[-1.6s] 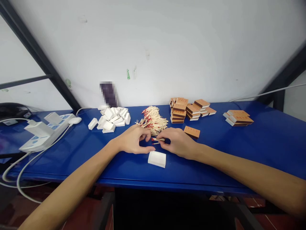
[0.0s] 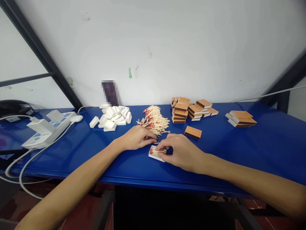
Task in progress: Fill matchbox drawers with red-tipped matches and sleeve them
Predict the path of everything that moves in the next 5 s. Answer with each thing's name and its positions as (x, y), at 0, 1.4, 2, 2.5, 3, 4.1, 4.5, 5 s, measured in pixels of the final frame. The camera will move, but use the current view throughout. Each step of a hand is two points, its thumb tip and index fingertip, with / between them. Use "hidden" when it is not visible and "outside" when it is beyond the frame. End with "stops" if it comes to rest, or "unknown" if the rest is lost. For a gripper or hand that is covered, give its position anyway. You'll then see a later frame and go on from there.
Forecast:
white matchbox drawer: (156, 154) (156, 147) (157, 147) (157, 146) (157, 152) stops
small bunch of red-tipped matches: hidden hidden hidden hidden hidden (143, 126) (141, 126) (139, 134)
left hand: (156, 142)/(157, 143) (153, 140)/(154, 141) (155, 154)/(156, 148) (156, 153)/(153, 147) (145, 124)/(144, 127) (141, 128)/(141, 129) (135, 128)/(137, 131) (131, 136)/(134, 137)
right hand: (158, 152)/(156, 153) (161, 152)/(157, 152) (162, 153)/(159, 148) (162, 152)/(162, 151) (161, 151)/(157, 143) (162, 143)/(154, 140) (161, 144)/(152, 139) (161, 143)/(151, 139)

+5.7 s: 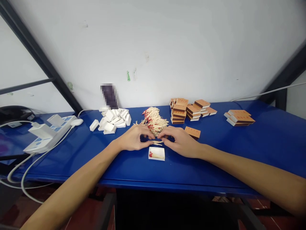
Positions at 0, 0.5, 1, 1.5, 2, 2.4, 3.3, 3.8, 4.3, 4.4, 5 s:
left hand: (154, 142)/(156, 142) (146, 142)/(147, 142) (147, 142)/(149, 142) (149, 141)/(150, 141) (150, 145)/(151, 140) (151, 146)/(149, 141) (149, 141)/(148, 139) (151, 143)/(149, 139) (149, 143)/(148, 140) (147, 142)/(149, 140) (144, 140)/(146, 141)
right hand: (163, 138)/(158, 141) (159, 143)/(157, 145) (161, 143)/(158, 145) (164, 143)/(162, 146) (164, 142)/(164, 145) (161, 144)/(162, 147) (165, 142)/(164, 144) (166, 143)/(164, 146) (164, 145)/(163, 147) (163, 145)/(162, 147) (164, 139)/(159, 141)

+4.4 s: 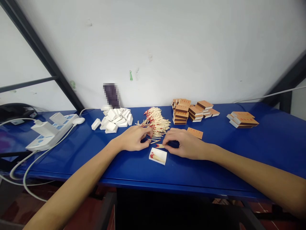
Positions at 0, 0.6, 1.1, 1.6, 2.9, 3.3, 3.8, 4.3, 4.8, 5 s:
left hand: (148, 142)/(150, 140) (146, 140)/(147, 141) (149, 139)/(149, 142) (154, 136)/(153, 139) (144, 137)/(147, 137) (147, 139)/(149, 140) stops
right hand: (165, 145)/(164, 147) (165, 139)/(160, 141) (160, 140)/(160, 142) (162, 133)/(162, 135) (164, 137)/(163, 138) (161, 140)/(159, 142) (162, 140)/(159, 140) stops

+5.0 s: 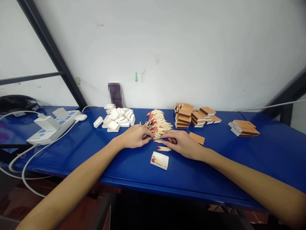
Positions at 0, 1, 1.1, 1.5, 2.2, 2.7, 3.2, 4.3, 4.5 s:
right hand: (164, 142)/(160, 140) (166, 141)/(163, 143) (166, 141)/(163, 143) (165, 142)/(163, 145) stops

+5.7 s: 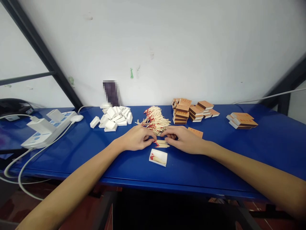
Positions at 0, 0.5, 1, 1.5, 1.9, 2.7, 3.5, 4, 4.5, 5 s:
small bunch of red-tipped matches: (162, 145) (161, 144) (162, 143) (159, 142) (160, 141) (160, 140) (161, 141) (162, 140) (161, 149) (161, 157)
left hand: (152, 140)/(156, 142) (154, 141)/(158, 143) (160, 146)/(158, 145) (159, 146)/(159, 143) (158, 143)/(157, 143) (156, 142)/(157, 142) stops
right hand: (166, 138)/(162, 139) (164, 145)/(161, 142) (163, 143)/(162, 143) (161, 142)/(160, 143) (161, 141)/(159, 143) (162, 142)/(159, 142) (162, 142)/(161, 142) (164, 141)/(163, 143) (164, 150)/(163, 152) (161, 157)/(161, 160)

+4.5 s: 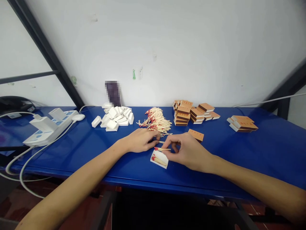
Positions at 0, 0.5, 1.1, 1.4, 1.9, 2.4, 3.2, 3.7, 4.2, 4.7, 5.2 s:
small bunch of red-tipped matches: (162, 149) (161, 158) (157, 157) (156, 159) (158, 159) (158, 159) (158, 159) (159, 159) (160, 158) stops
left hand: (157, 142)/(157, 143) (156, 142)/(156, 143) (156, 142)/(156, 143) (156, 141)/(155, 143) (156, 143)/(155, 144) (158, 142)/(154, 144) (150, 132)/(148, 136) (150, 133)/(147, 138) (150, 133)/(147, 138) (149, 137)/(151, 136) (150, 138)/(151, 137)
right hand: (164, 151)/(164, 153) (161, 158)/(162, 161) (161, 160)/(161, 163) (162, 162)/(164, 167) (162, 144)/(163, 144) (167, 144)/(167, 146) (164, 156)/(163, 158) (161, 168)/(161, 161) (164, 163)/(158, 157) (166, 148)/(165, 143) (171, 134)/(170, 136)

